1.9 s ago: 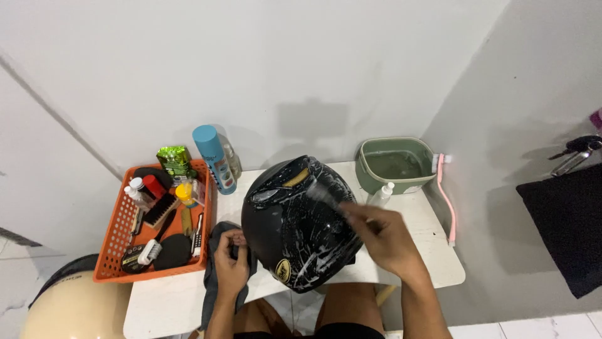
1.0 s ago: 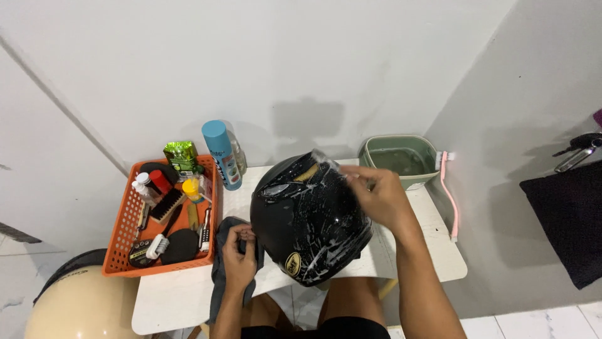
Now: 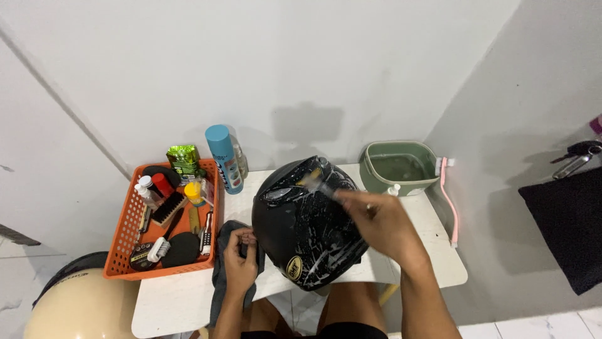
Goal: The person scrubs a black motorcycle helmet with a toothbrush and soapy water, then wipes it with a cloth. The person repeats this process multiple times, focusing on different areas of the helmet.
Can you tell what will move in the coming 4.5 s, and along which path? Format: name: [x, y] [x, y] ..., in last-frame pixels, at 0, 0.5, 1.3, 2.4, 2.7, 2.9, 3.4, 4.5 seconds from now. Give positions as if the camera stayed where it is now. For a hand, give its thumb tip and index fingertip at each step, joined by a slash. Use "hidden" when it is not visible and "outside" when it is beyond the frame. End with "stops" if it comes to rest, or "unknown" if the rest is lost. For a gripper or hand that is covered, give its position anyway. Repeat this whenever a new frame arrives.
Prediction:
clear toothbrush: [331, 193] [305, 200] [297, 205] [282, 209] [275, 203] [280, 203] [333, 176] [354, 188]
right hand: [346, 207]/[334, 195] [321, 212]/[307, 201] [316, 214]/[301, 205] [300, 216]/[286, 211] [300, 219]/[283, 211] [307, 213]/[293, 218] [344, 188]/[334, 181] [364, 198]/[352, 189]

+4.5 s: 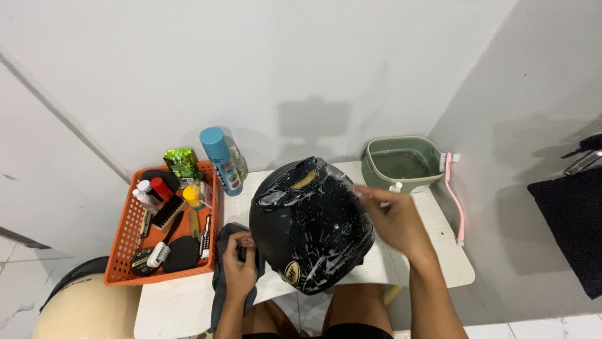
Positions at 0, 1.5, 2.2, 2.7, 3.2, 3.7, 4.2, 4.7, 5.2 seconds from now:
clear toothbrush: [354, 189] [339, 224] [367, 259] [371, 252] [371, 241] [369, 250] [377, 244] [385, 248] [383, 248]
left hand: [249, 241]/[253, 236] [250, 240]/[255, 235] [252, 278]/[250, 276] outside [358, 295]/[362, 294] [242, 208]/[253, 205] [246, 188]/[261, 176] [247, 190]/[263, 180] [248, 190]/[264, 180]
right hand: [363, 200]/[351, 190] [356, 240]/[343, 227] [381, 273]/[372, 269] [380, 260]/[378, 258] [381, 248]/[383, 245] [383, 251]/[385, 250] [388, 250]/[388, 254] [386, 254]/[388, 259] [383, 257]/[384, 264]

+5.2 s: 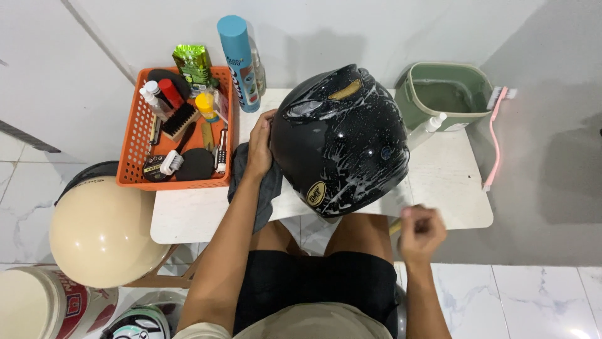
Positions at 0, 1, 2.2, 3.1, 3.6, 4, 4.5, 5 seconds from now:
clear toothbrush: [405, 200] [387, 211] [411, 189] [400, 198] [370, 213] [353, 222] [415, 179] [415, 174]
right hand: [403, 209]/[403, 215] [387, 220]/[389, 227] [415, 197]/[411, 203] [400, 214]/[398, 215] [378, 227]/[374, 225] [376, 235]/[369, 234] [419, 193]/[414, 198] [416, 188]/[415, 193]

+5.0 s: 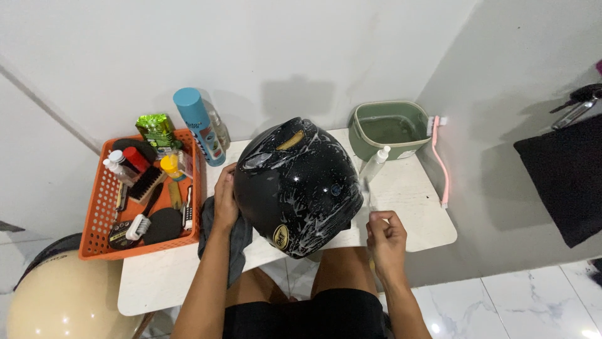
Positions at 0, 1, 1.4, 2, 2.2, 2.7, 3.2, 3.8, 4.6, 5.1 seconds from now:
clear toothbrush: [368, 204] [371, 210] [371, 214] [343, 237] [348, 236] [334, 247] [323, 252] [348, 227] [332, 248] [336, 247]
right hand: [371, 217]/[371, 222] [372, 223]/[372, 229] [371, 230]/[370, 237] [360, 241]/[356, 241] [354, 246]/[354, 248] [353, 245]/[362, 255] [343, 254]/[335, 255] [349, 244]/[349, 245] [340, 248]/[346, 253] [343, 246]/[347, 247]

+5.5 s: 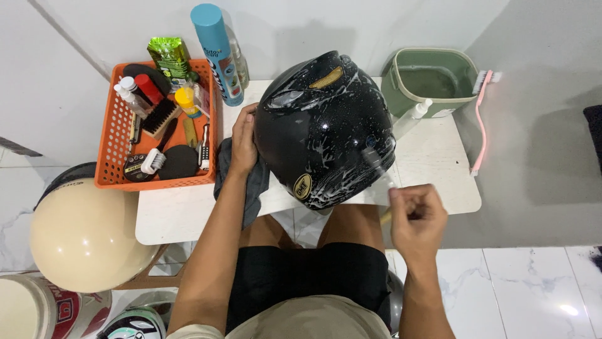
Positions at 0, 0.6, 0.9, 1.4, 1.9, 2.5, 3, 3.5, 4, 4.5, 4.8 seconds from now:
clear toothbrush: [385, 176] [357, 201] [364, 202] [406, 198] [449, 163] [481, 152] [498, 135] [455, 103] [424, 80] [436, 111] [538, 46]
right hand: [385, 194]/[385, 197] [364, 208]/[365, 213] [366, 214]/[367, 216] [385, 207]/[385, 214] [402, 180]/[404, 192] [403, 174]/[405, 184] [399, 164]/[402, 174] [394, 130]/[393, 129] [383, 105]/[383, 105] [377, 121]/[375, 123] [459, 86]/[462, 86]

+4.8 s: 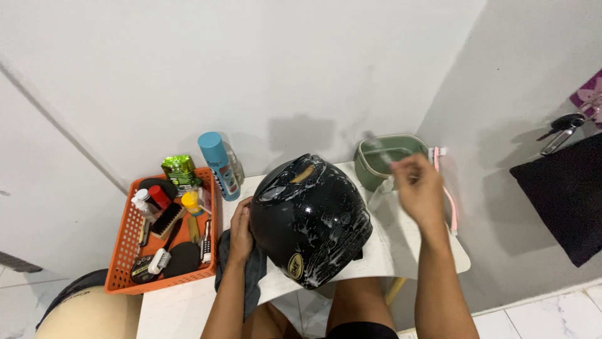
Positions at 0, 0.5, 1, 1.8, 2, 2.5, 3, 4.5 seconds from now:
clear toothbrush: [385, 157] [416, 184] [418, 191] stops
dark gray cloth: [251, 272] [251, 272] [243, 254] [388, 256] [365, 196] [331, 173] [361, 198] [344, 267]
left hand: [242, 207]/[255, 197] [243, 208]/[257, 199] [261, 257]/[253, 246] [278, 231]/[280, 213] [283, 178]/[285, 160] [287, 177]/[296, 166] [287, 174]/[293, 166] [282, 176]/[292, 169]
right hand: [393, 168]/[396, 168] [410, 198]/[413, 196] [409, 215]/[421, 207] [409, 262]/[423, 238] [350, 245]/[355, 211] [329, 202]/[328, 179] [357, 178]/[350, 177] [357, 291]/[354, 262]

